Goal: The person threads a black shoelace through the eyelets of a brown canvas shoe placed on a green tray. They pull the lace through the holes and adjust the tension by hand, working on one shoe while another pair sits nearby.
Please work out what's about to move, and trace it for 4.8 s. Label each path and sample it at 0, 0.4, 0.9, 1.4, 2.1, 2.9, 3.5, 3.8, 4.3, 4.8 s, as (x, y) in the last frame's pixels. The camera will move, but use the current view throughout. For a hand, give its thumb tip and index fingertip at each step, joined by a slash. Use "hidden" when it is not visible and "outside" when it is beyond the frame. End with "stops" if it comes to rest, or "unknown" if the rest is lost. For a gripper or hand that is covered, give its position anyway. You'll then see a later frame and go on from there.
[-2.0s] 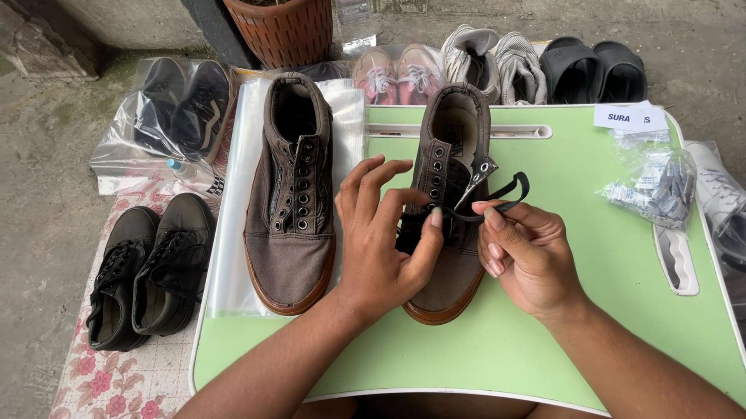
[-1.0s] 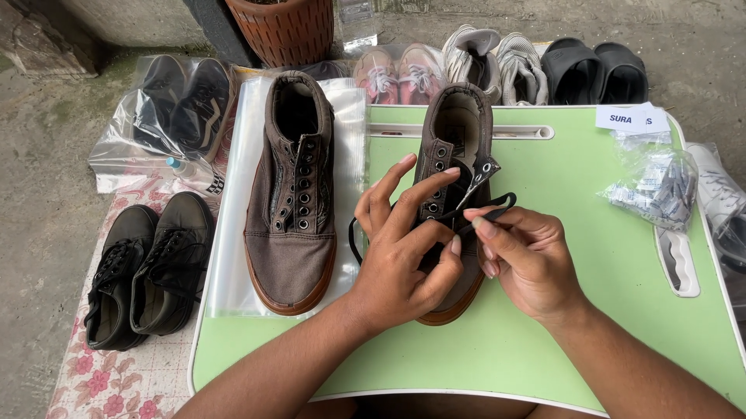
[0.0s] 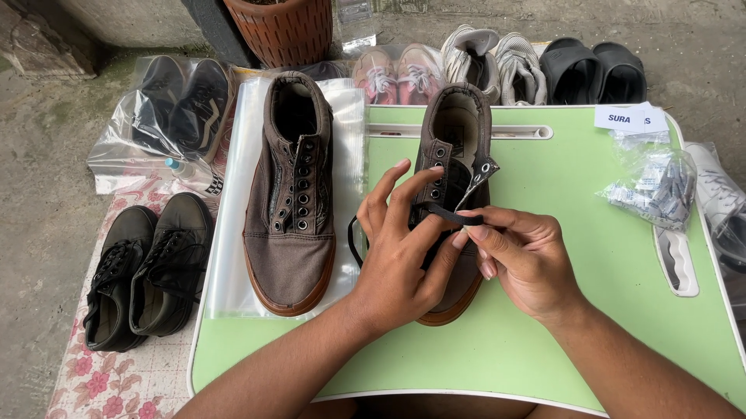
black shoelace: (457, 218) (466, 209) (468, 222) (454, 219) (484, 224) (474, 225) (514, 249) (489, 259) (516, 227) (463, 259)
left hand: (459, 233)/(456, 232) (450, 229)/(446, 218) (450, 232)/(445, 234) (454, 227)/(458, 229) (457, 230)/(465, 219) (456, 242)/(450, 246) (429, 210)/(429, 208) (416, 206)/(415, 222) (436, 210)/(416, 225) (435, 222)/(421, 235)
right hand: (477, 232)/(465, 215) (485, 228)/(474, 213) (487, 228)/(475, 210) (476, 236)/(465, 217) (479, 235)/(469, 218) (503, 222)/(490, 208) (716, 167)/(682, 201) (457, 267)/(475, 234) (598, 193)/(605, 218) (453, 264)/(451, 247)

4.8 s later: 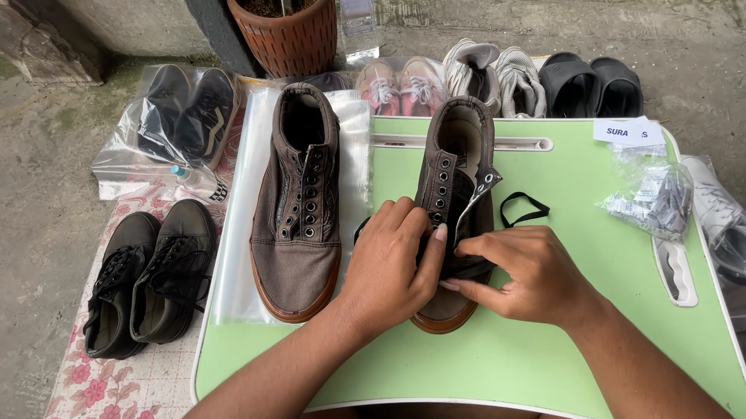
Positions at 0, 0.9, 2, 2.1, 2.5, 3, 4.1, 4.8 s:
black shoelace: (469, 268) (456, 260) (464, 240) (466, 241) (463, 250) (461, 248) (457, 253) (461, 244)
left hand: (441, 231)/(427, 244) (443, 222)/(425, 253) (437, 218)/(422, 244) (436, 220)/(420, 250) (421, 222)/(426, 255) (419, 219)/(421, 255) (429, 221)/(414, 262) (449, 260)/(455, 270)
right hand: (458, 273)/(457, 256) (438, 294)/(451, 289) (483, 221)/(494, 247) (488, 220)/(502, 252) (493, 233)/(499, 266) (506, 223)/(507, 260) (480, 241)/(494, 251) (476, 249)/(478, 260)

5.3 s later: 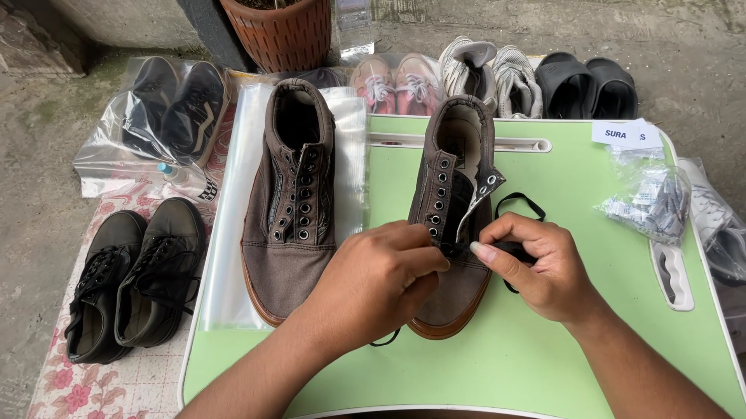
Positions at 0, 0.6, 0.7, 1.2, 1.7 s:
black shoelace: (459, 248) (473, 257) (474, 256) (468, 256) (445, 256)
left hand: (427, 270)/(438, 275) (436, 256)/(453, 263) (430, 259)/(447, 274) (452, 298)/(441, 299) (509, 383)/(463, 363)
right hand: (481, 249)/(484, 258) (496, 257)/(506, 271) (508, 254)/(513, 266) (522, 261)/(523, 266) (455, 288)/(442, 270)

